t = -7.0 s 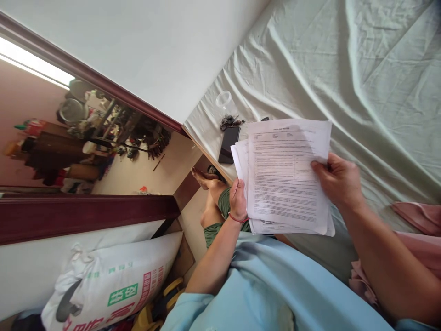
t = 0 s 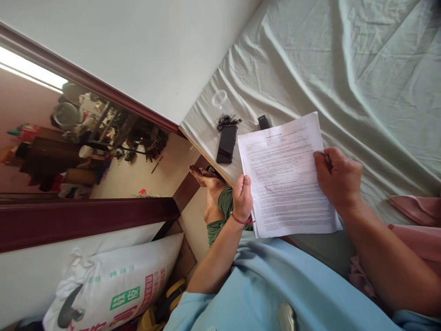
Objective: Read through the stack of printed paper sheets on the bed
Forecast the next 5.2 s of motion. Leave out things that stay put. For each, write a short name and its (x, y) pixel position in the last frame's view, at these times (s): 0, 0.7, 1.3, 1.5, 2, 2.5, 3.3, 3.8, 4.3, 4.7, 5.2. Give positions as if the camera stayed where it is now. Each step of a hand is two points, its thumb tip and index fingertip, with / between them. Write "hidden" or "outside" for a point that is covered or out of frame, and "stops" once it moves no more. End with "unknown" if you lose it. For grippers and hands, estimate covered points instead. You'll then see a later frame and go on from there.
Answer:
stack of printed paper sheets: (287, 177) (287, 179) (286, 183) (286, 183) (290, 186) (311, 195) (290, 203) (298, 201) (312, 191) (314, 188) (314, 188)
left hand: (248, 174)/(253, 183) (251, 176)/(253, 186) (251, 175)/(255, 173) (250, 174)/(255, 175) (255, 180)/(256, 190) (277, 195)/(281, 193) (258, 177)/(263, 184) (267, 158)/(269, 169) (273, 155)/(271, 161) stops
right hand: (316, 155)/(319, 161) (315, 156)/(318, 163) (312, 158)/(315, 166) (312, 158)/(314, 165) (318, 157)/(320, 141) (336, 151)/(332, 114) (271, 145)/(276, 154) (274, 142)/(272, 146) (282, 138)/(284, 144) (278, 134)/(271, 130) (271, 137)/(258, 135)

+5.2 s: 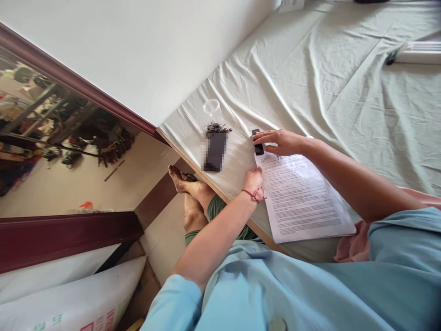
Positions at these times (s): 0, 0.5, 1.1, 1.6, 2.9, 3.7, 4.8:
stack of printed paper sheets: (300, 196) (299, 197) (295, 206) (291, 199) (285, 196) (276, 192) (277, 195)
left hand: (264, 168)/(265, 169) (261, 170)/(264, 172) (258, 177)/(261, 182) (248, 173)/(252, 184) (255, 198)/(259, 200) (250, 196)/(251, 202) (248, 196)/(251, 203)
right hand: (264, 149)/(251, 146) (263, 153)/(253, 147) (263, 147)/(253, 139) (319, 162)/(309, 158) (305, 170)/(302, 173) (298, 174)/(301, 176) (299, 175)/(302, 178)

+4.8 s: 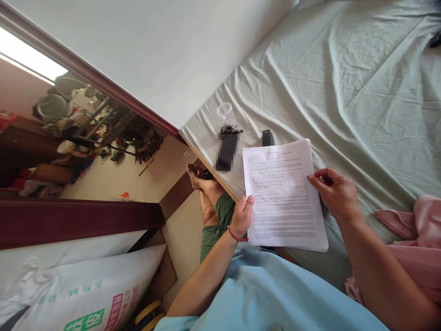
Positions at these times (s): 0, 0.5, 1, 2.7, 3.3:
left hand: (253, 195)/(257, 203) (254, 194)/(256, 204) (253, 193)/(258, 200) (252, 194)/(257, 195) (255, 195)/(260, 191)

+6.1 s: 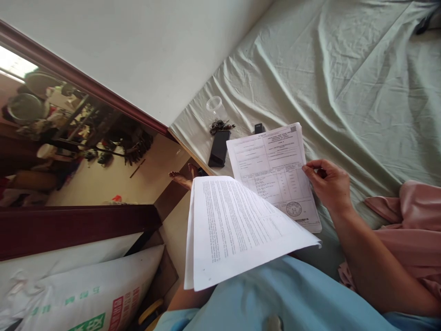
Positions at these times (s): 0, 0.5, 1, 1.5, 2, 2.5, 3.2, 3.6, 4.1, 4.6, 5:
stack of printed paper sheets: (265, 195) (266, 187) (276, 183) (273, 184) (274, 185) (273, 187) (273, 187) (271, 186) (277, 183) stops
right hand: (305, 167)/(305, 169) (302, 168)/(307, 166) (302, 169)/(302, 170) (300, 167)/(304, 171) (302, 170)/(305, 174) (301, 172)/(303, 175) (301, 172)/(302, 174) (299, 172)/(301, 170) (301, 171)/(293, 174) stops

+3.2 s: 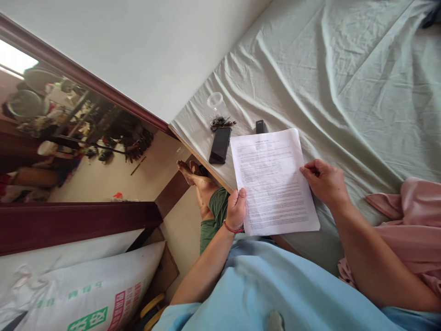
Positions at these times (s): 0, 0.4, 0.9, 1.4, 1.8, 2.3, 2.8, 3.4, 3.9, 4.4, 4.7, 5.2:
stack of printed paper sheets: (274, 184) (272, 183) (278, 179) (281, 178) (280, 180) (278, 181) (277, 181) (277, 185) stops
left hand: (244, 188)/(251, 187) (242, 190)/(250, 187) (242, 192)/(249, 189) (247, 188)/(256, 189) (242, 185)/(249, 185) (238, 148)/(244, 148) (237, 161)/(244, 162) (238, 176)/(241, 186) (236, 174)/(240, 184) (239, 172)/(240, 184) stops
right hand: (302, 169)/(303, 171) (300, 169)/(302, 167) (302, 167)/(294, 171) (302, 163)/(295, 171) (301, 164)/(295, 172) (299, 169)/(290, 176) (297, 168)/(289, 172) (297, 166)/(296, 171) (298, 168)/(298, 174) stops

